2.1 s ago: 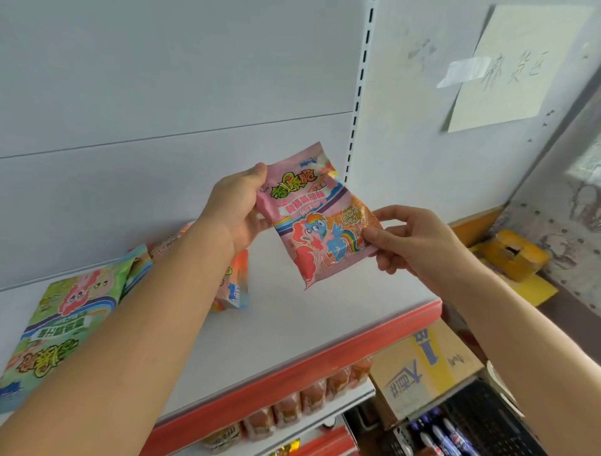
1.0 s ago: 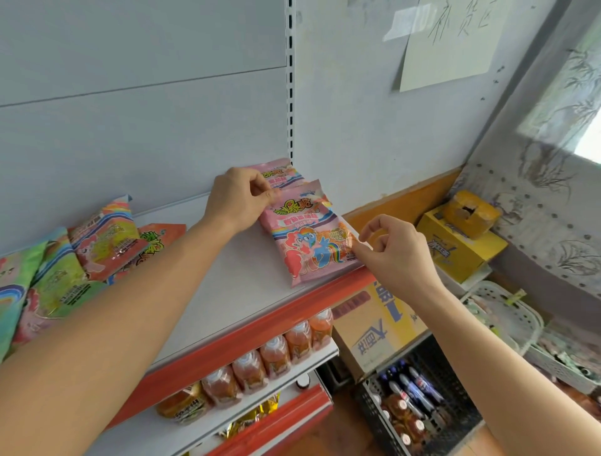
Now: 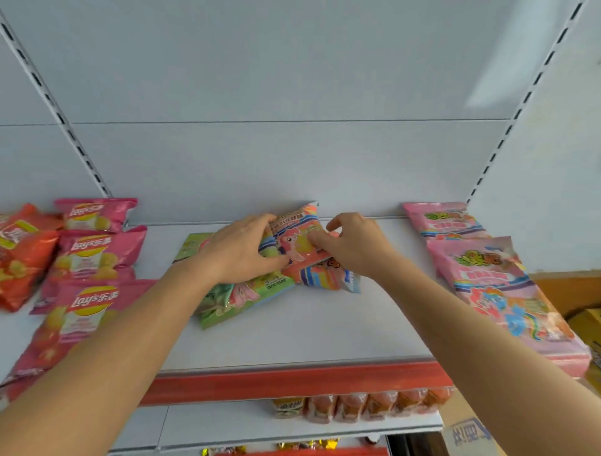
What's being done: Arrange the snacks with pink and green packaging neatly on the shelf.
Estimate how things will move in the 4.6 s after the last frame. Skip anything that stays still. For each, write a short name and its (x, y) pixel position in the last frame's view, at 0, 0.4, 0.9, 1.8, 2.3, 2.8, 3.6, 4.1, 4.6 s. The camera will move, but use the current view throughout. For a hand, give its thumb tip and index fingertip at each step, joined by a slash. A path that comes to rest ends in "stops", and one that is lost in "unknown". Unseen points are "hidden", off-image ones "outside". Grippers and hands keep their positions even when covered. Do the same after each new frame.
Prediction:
orange pony snack bag: (300, 237) (318, 234) (329, 214) (363, 179) (377, 213) (375, 236) (379, 237) (377, 246) (412, 261)
orange pony snack bag: (324, 275) (324, 275) (324, 275) (324, 275) (324, 275) (324, 275) (324, 275) (324, 275) (270, 262)
green pony snack bag: (246, 291) (211, 244) stops
left hand: (292, 262)/(276, 222) (262, 229)/(257, 203) (294, 176)/(304, 183) (341, 186)/(345, 182) (341, 169)/(348, 177) (331, 195)/(337, 206) (343, 200)/(336, 214) (346, 209)/(335, 227) (289, 216)/(285, 211)
right hand: (310, 233)/(325, 232) (349, 207)/(343, 207) (371, 204)/(370, 205) (404, 149)/(396, 166) (431, 228)/(433, 216) (429, 246)/(435, 227) (431, 254)/(432, 248) (429, 254)/(425, 250) (335, 236)/(337, 242)

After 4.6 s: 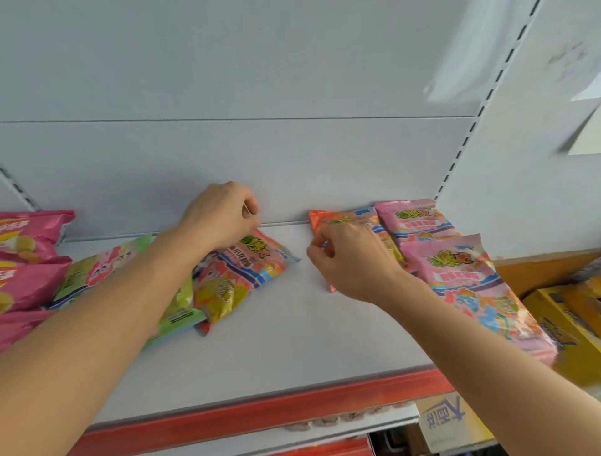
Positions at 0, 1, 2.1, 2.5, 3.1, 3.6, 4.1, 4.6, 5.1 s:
orange pony snack bag: (237, 275) (306, 261) (412, 306) (390, 293) (393, 308) (397, 311) (373, 307) stops
green pony snack bag: (178, 315) (178, 315) (178, 315) (178, 315) (178, 315) (178, 315) (139, 316) (102, 317) outside
left hand: (255, 223)/(250, 217) (259, 227)/(260, 230) (357, 271)/(352, 261) (355, 287)/(351, 269) (351, 326)/(336, 319) (365, 335)/(347, 325) (222, 309)/(210, 284) (99, 327)/(101, 274) (74, 261)/(123, 269)
right hand: (305, 245)/(308, 249) (378, 210)/(369, 216) (339, 183)/(347, 195) (390, 212)/(390, 226) (382, 234)/(392, 242) (397, 242)/(395, 239) (308, 252)/(303, 245) (158, 251)/(179, 230) (192, 199)/(223, 179)

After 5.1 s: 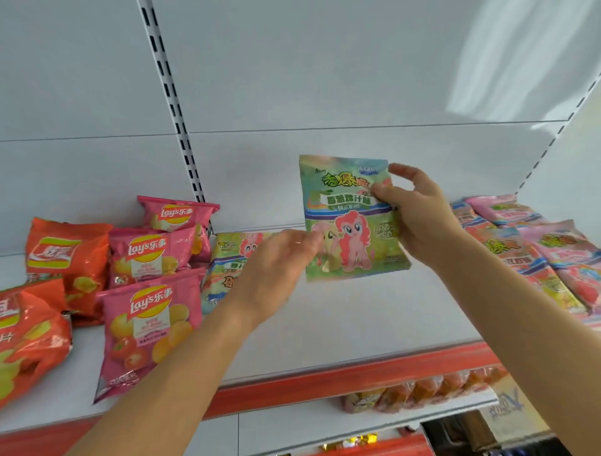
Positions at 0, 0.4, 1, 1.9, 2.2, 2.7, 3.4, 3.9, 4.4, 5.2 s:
green pony snack bag: (351, 218) (366, 212) (395, 226) (403, 241) (389, 227) stops
green pony snack bag: (230, 266) (230, 266) (230, 266) (230, 266) (230, 266) (249, 270) (343, 265) (339, 218) (391, 250) (444, 268)
left hand: (324, 232)/(325, 244) (336, 258)/(338, 250) (374, 256)/(363, 261) (354, 252)/(346, 255) (274, 240)/(267, 235) (223, 257)/(220, 243) (313, 220)/(301, 206) (307, 224)/(296, 224) (325, 252)/(327, 263) (409, 304)/(395, 303)
right hand: (371, 189)/(384, 174) (397, 161)/(394, 169) (409, 187)/(413, 197) (403, 198)/(409, 202) (332, 211)/(335, 216) (267, 240)/(278, 222) (325, 206)/(322, 173) (398, 232)/(382, 236) (436, 227)/(433, 232) (444, 215)/(444, 218)

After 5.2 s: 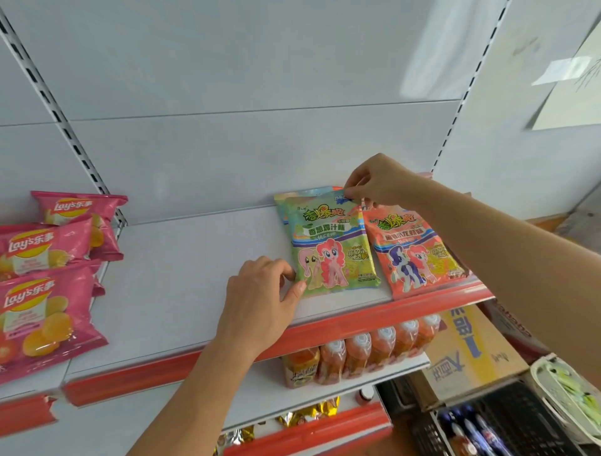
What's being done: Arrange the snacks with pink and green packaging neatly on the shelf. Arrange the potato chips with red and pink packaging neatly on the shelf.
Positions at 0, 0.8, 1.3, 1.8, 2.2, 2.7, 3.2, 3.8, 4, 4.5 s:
green pony snack bag: (331, 243) (340, 266) (303, 261) stops
pink Lay's chip bag: (39, 320) (39, 320) (39, 320) (19, 332) (25, 258) (117, 223) (230, 219) (204, 212) stops
pink Lay's chip bag: (39, 249) (39, 249) (39, 249) (39, 249) (39, 249) (39, 249) (39, 249) (39, 249) (39, 249) (24, 272)
left hand: (303, 279)/(293, 279) (306, 288)/(297, 289) (57, 257)/(63, 230) (8, 290)/(27, 268) (3, 266)/(28, 232) (107, 252)/(114, 242) (218, 239)/(207, 253) (183, 231)/(178, 232) (91, 250)/(95, 250) (14, 291)/(11, 280)
right hand: (346, 194)/(348, 196) (344, 209)/(345, 206) (154, 229)/(157, 222) (84, 269)/(92, 280) (128, 207)/(123, 214) (197, 180)/(203, 188) (264, 189)/(265, 191) (216, 187)/(222, 185) (137, 224)/(144, 213) (75, 228)/(77, 232)

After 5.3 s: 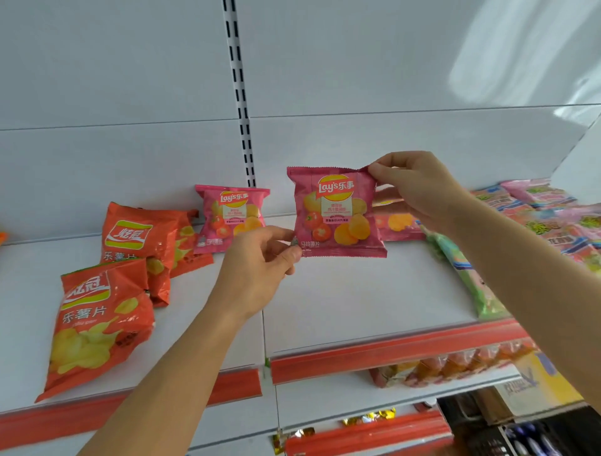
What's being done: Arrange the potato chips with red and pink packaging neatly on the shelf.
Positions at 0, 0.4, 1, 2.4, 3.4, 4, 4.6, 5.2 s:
pink Lay's chip bag: (336, 212) (404, 231) (404, 240) (387, 229) stops
pink Lay's chip bag: (231, 218) (231, 218) (231, 218) (264, 198) (411, 255) (418, 276) (423, 281) (423, 281)
red potato chip bag: (99, 324) (99, 324) (99, 324) (99, 324) (99, 324) (99, 324) (99, 324) (121, 318)
left hand: (301, 249)/(303, 240) (375, 264)/(363, 257) (384, 268)/(370, 260) (231, 221)/(228, 215) (391, 285)/(378, 290) (406, 307)/(388, 304) (296, 289)/(288, 275) (77, 277)/(68, 258)
right hand: (372, 171)/(369, 179) (419, 191)/(420, 200) (426, 198)/(421, 203) (275, 189)/(297, 162) (426, 206)/(434, 219) (435, 227)/(440, 236) (377, 226)/(375, 217) (161, 235)/(160, 238)

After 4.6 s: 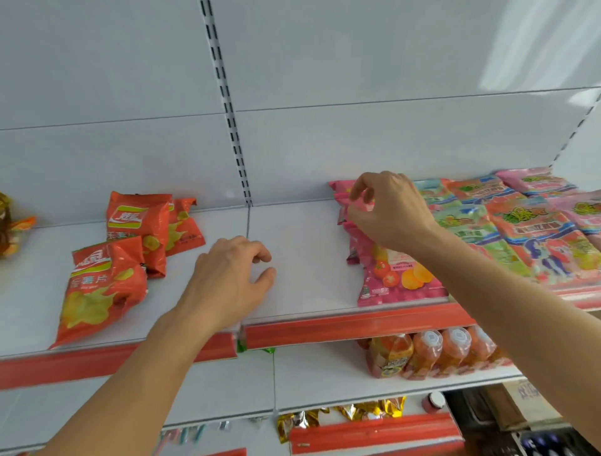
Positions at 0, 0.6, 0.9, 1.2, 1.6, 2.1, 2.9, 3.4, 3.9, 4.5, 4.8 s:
red potato chip bag: (101, 287) (126, 289) (118, 290) (107, 258) (132, 223) (190, 229) (289, 194) (301, 213) (295, 205) stops
left hand: (267, 264)/(263, 253) (80, 250)/(74, 235) (64, 246)/(61, 237) (41, 210)/(47, 213) (69, 176)/(73, 188) (146, 162)/(150, 174) (263, 220)/(257, 208) (283, 231)/(276, 234) (228, 223)/(225, 215) (102, 249)/(101, 228) (92, 242)/(96, 255)
right hand: (346, 208)/(345, 200) (150, 215)/(149, 218) (126, 234)/(126, 238) (114, 225)/(124, 226) (169, 245)/(180, 232) (223, 176)/(229, 185) (311, 146)/(314, 152) (320, 167)/(319, 166) (254, 175)/(262, 170) (156, 199)/(160, 213) (159, 187)/(154, 196)

